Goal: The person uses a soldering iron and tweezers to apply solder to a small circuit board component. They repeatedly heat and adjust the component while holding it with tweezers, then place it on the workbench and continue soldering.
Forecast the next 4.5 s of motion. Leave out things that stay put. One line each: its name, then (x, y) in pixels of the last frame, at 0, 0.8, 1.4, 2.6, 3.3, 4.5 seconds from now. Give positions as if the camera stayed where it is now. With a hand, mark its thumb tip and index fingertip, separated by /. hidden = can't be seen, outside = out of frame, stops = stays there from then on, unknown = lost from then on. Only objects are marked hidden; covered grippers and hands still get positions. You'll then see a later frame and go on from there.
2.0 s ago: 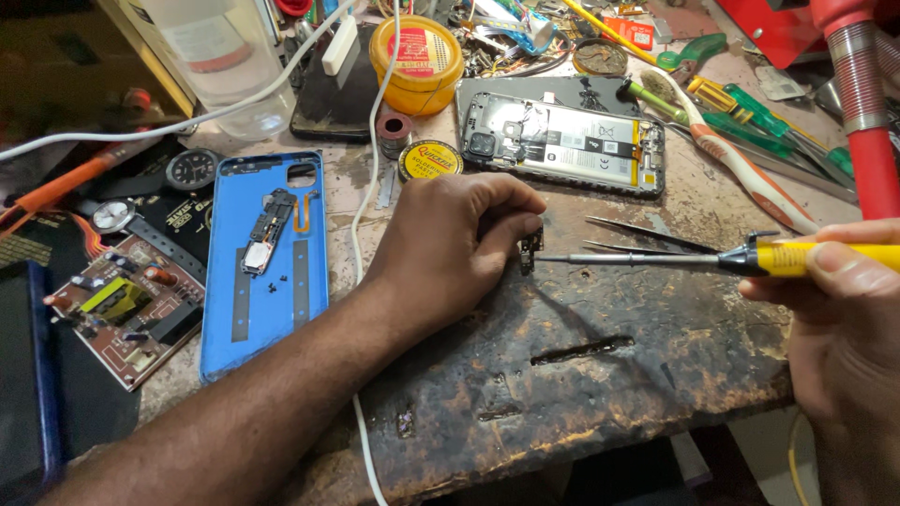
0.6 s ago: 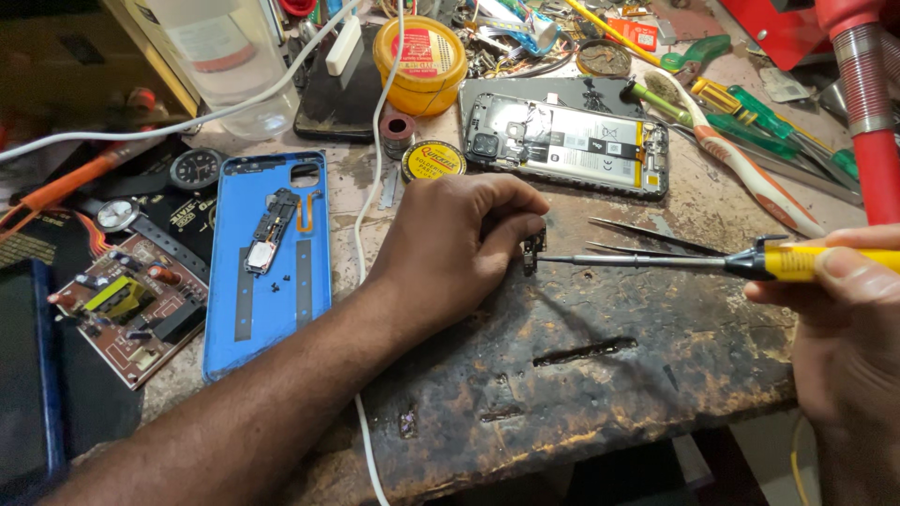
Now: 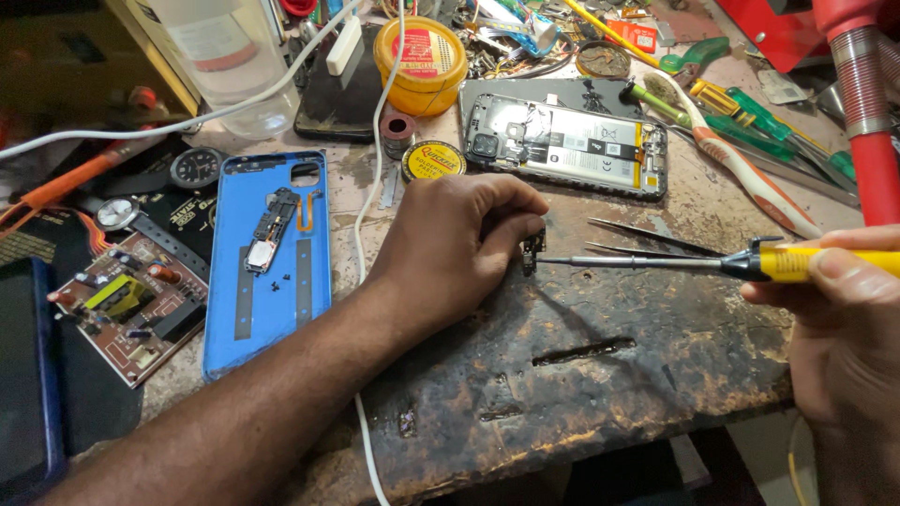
yellow-handled soldering iron: (745, 264) (745, 261) (743, 261) (743, 263) (741, 263) (828, 265)
right hand: (838, 263)/(834, 257) (838, 262)/(835, 257) (837, 259)/(828, 256) (838, 263)/(832, 259) (838, 263)/(834, 258) outside

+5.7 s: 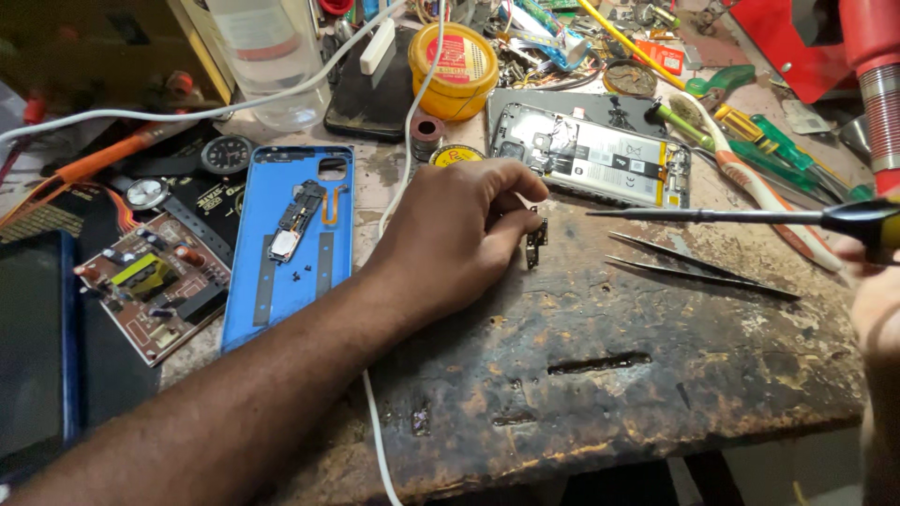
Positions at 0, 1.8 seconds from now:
yellow-handled soldering iron: (830, 219) (729, 282)
right hand: outside/(889, 222) (815, 307)/(819, 292)

